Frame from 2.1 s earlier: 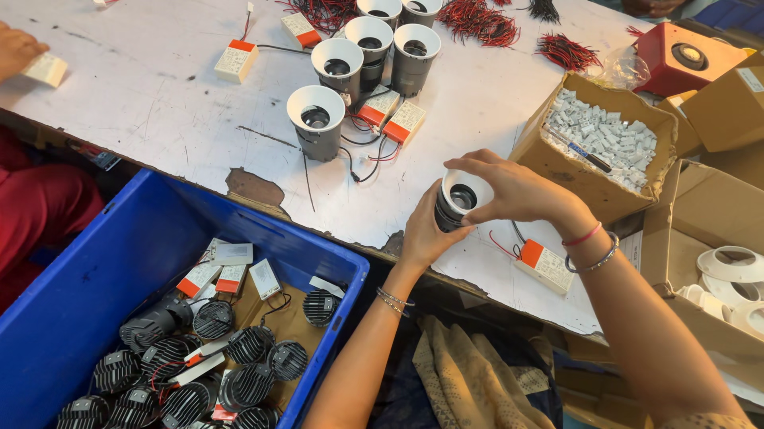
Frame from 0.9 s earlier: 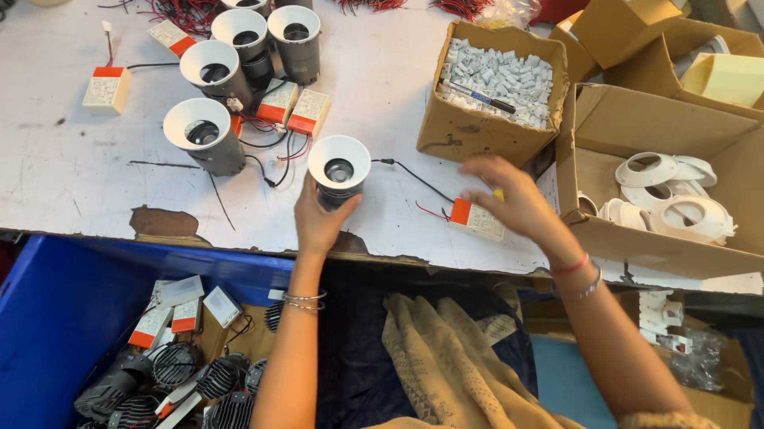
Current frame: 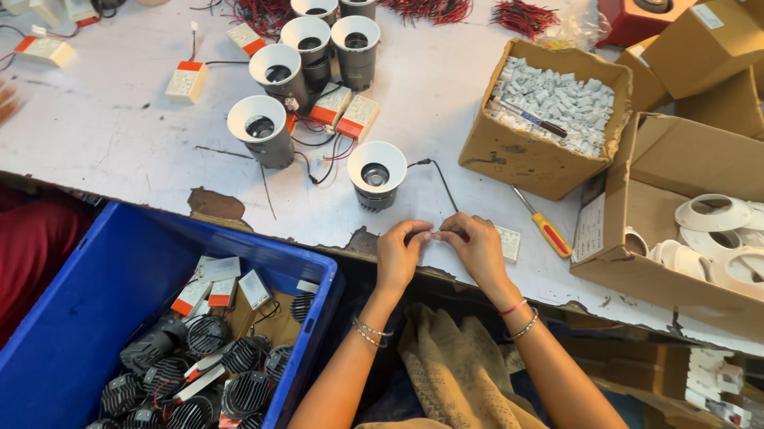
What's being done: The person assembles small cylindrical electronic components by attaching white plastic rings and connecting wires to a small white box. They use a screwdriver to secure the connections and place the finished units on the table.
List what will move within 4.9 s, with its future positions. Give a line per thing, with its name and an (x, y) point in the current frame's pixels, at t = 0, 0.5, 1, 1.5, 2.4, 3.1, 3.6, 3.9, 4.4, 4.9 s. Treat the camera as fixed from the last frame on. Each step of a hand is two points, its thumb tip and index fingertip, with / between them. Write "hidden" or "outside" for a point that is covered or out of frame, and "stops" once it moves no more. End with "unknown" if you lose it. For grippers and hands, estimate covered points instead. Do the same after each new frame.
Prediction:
white and orange driver box: (501, 242) (510, 249) (491, 249) (479, 253) (479, 250) (479, 250) (479, 250) (479, 250) (466, 247) (467, 245)
small white wire connector: hidden hidden hidden hidden hidden hidden (498, 194) (477, 229) (468, 231) (466, 231)
left hand: (427, 233)/(425, 223) (446, 229)/(443, 223) (448, 229)/(448, 226) (446, 237)/(446, 236) (444, 240)/(443, 238) (444, 233)/(444, 230) (447, 231)/(444, 227) (449, 233)/(447, 229) stops
right hand: (437, 236)/(447, 228) (448, 233)/(449, 227) (456, 228)/(453, 219) (456, 234)/(457, 231) (457, 237)/(460, 224) (550, 111)/(560, 100) (496, 200)/(496, 185) (478, 236)/(474, 228) (475, 236)/(467, 226) (467, 236)/(467, 227)

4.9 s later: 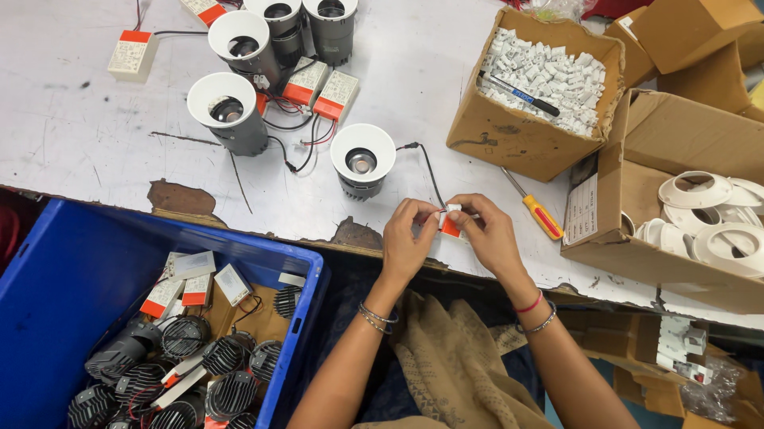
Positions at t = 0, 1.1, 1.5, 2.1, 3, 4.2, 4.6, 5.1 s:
dark gray cylindrical lamp housing: (362, 178) (361, 176) (327, 166) (233, 123) stops
white plastic reflector ring: (363, 153) (363, 149) (322, 142) (218, 95) stops
white and orange driver box: (456, 225) (457, 220) (397, 179) (324, 130) stops
small white wire connector: (452, 209) (272, 136) stops
dark gray cylindrical lamp housing: (288, 302) (288, 302) (288, 302) (288, 302) (288, 302) (287, 298) (210, 285) (177, 253)
white and orange driver box: (291, 280) (291, 280) (291, 280) (291, 280) (291, 280) (291, 280) (332, 259) (386, 232)
left hand: (435, 216)/(434, 213) (386, 192)/(337, 178) (353, 169)/(294, 147) (267, 113)/(178, 84) (170, 305)/(158, 299) (299, 310)/(282, 270) (198, 286)/(188, 270) (135, 249)/(150, 211)
right hand: (452, 214)/(452, 204) (458, 237)/(458, 206) (407, 195)/(394, 172) (332, 141)/(317, 126) (384, 176)/(382, 176) (378, 181)/(375, 180) (379, 182)/(375, 178) (333, 249)/(331, 214)

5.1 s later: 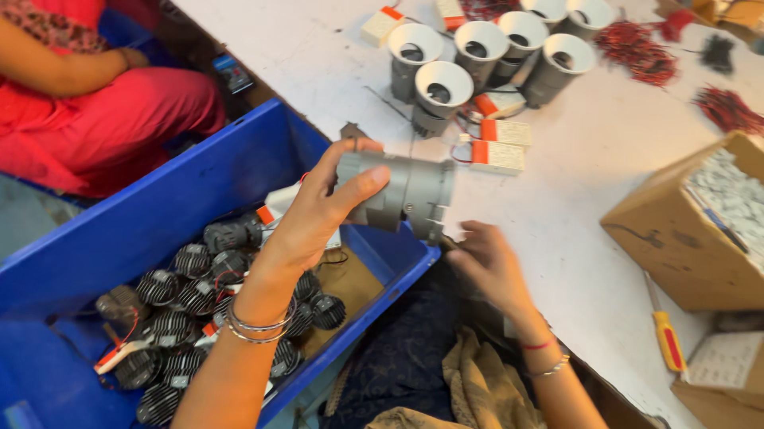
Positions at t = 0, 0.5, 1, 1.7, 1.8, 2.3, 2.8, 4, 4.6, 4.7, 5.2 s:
dark gray cylindrical lamp housing: (395, 193) (569, 267) (537, 255) (586, 277) (585, 272) (570, 252) (563, 244) (567, 245) (610, 247) stops
white and orange driver box: (493, 268) (581, 274) (609, 289) (630, 299) stops
white plastic reflector ring: hidden hidden hidden hidden hidden hidden hidden outside (663, 311) (634, 295) (598, 257)
left hand: (380, 174)/(384, 152) (551, 185)/(586, 217) (513, 227)/(545, 245) (520, 259)/(506, 249) (532, 285)/(522, 232) (573, 285)/(565, 226) (554, 278)/(554, 223) (554, 280)/(549, 229) (568, 268)/(557, 237) (586, 279)/(581, 252) (558, 249)/(567, 247)
right hand: (455, 257)/(466, 227) (573, 277)/(594, 253) (617, 313)/(638, 277) (587, 301)/(601, 292) (583, 295)/(596, 286) (683, 297)/(683, 247) (738, 366)/(714, 322) outside (685, 353)/(710, 337) (656, 336)/(679, 321) (642, 295)/(638, 269)

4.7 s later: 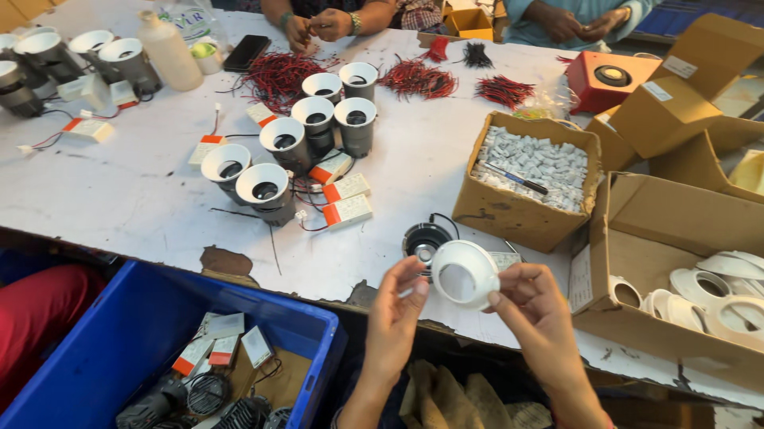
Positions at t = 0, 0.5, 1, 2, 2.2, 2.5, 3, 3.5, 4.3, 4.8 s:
dark gray cylindrical lamp housing: (424, 245) (424, 245) (424, 245) (421, 258) (421, 259) (423, 259) (423, 261) (424, 260) (426, 260) (395, 253)
white plastic reflector ring: (464, 274) (432, 258) (434, 258) (424, 235) (421, 239) (423, 245) (419, 246) (421, 245) (422, 246) (397, 235)
left hand: (421, 283)/(416, 261) (402, 267)/(413, 260) (412, 270)/(424, 262) (451, 273)/(414, 230) (450, 272)/(415, 231) (450, 271)/(415, 231) (447, 273)/(414, 231) (448, 273)/(414, 232) (453, 277)/(411, 232) (416, 263)/(388, 231)
right hand: (495, 297)/(504, 276) (471, 271)/(464, 250) (462, 276)/(440, 264) (434, 264)/(426, 252) (426, 264)/(424, 252) (442, 274)/(406, 221) (445, 274)/(398, 227) (446, 275)/(401, 227) (447, 277)/(399, 226) (485, 262)/(484, 236)

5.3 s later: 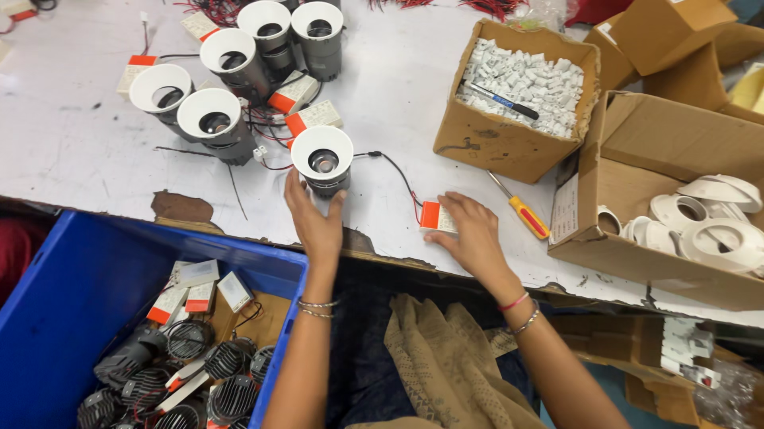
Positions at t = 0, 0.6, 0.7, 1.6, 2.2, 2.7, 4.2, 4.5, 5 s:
white and orange driver box: (444, 218) (452, 218) (453, 219) (434, 205) (415, 199) (414, 202) (409, 206) stops
yellow and red screwdriver: (521, 207) (521, 207) (521, 207) (521, 207) (511, 208) (457, 265) (455, 239) (452, 244) (442, 223)
left hand: (344, 193)/(295, 168) (376, 218)/(364, 199) (384, 220)/(373, 201) (418, 226)/(420, 211) (409, 212)/(429, 201) (406, 226)/(431, 200) (402, 234)/(426, 204) (402, 235)/(428, 204) (413, 241)/(425, 201)
right hand: (427, 235)/(440, 197) (446, 205)/(445, 200) (449, 208)/(447, 202) (451, 204)/(448, 184) (513, 223)/(515, 200) (458, 272)/(461, 264) (452, 236)/(461, 242) (448, 245)/(459, 246) (444, 217)/(458, 226)

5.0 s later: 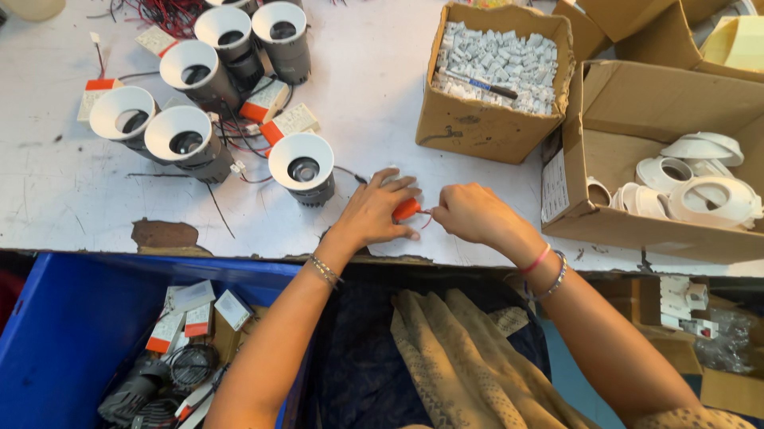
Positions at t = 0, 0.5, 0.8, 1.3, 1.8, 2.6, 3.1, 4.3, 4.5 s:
white and orange driver box: (400, 201) (403, 196) (404, 195) (400, 193) (396, 188) (394, 188) (393, 188) stops
yellow and red screwdriver: (437, 213) (493, 206) (500, 195) stops
left hand: (409, 236)/(416, 194) (410, 193)/(412, 184) (415, 194)/(416, 184) (413, 195)/(411, 184) (409, 193)/(406, 180) (406, 190)/(403, 178) stops
right hand: (438, 207)/(453, 214) (492, 214)/(498, 200) (447, 202)/(453, 196) (428, 214)/(424, 212) (422, 210)/(426, 204) (447, 222)/(453, 219) (456, 219)/(449, 223) (424, 210)/(430, 203) (421, 210)/(425, 204)

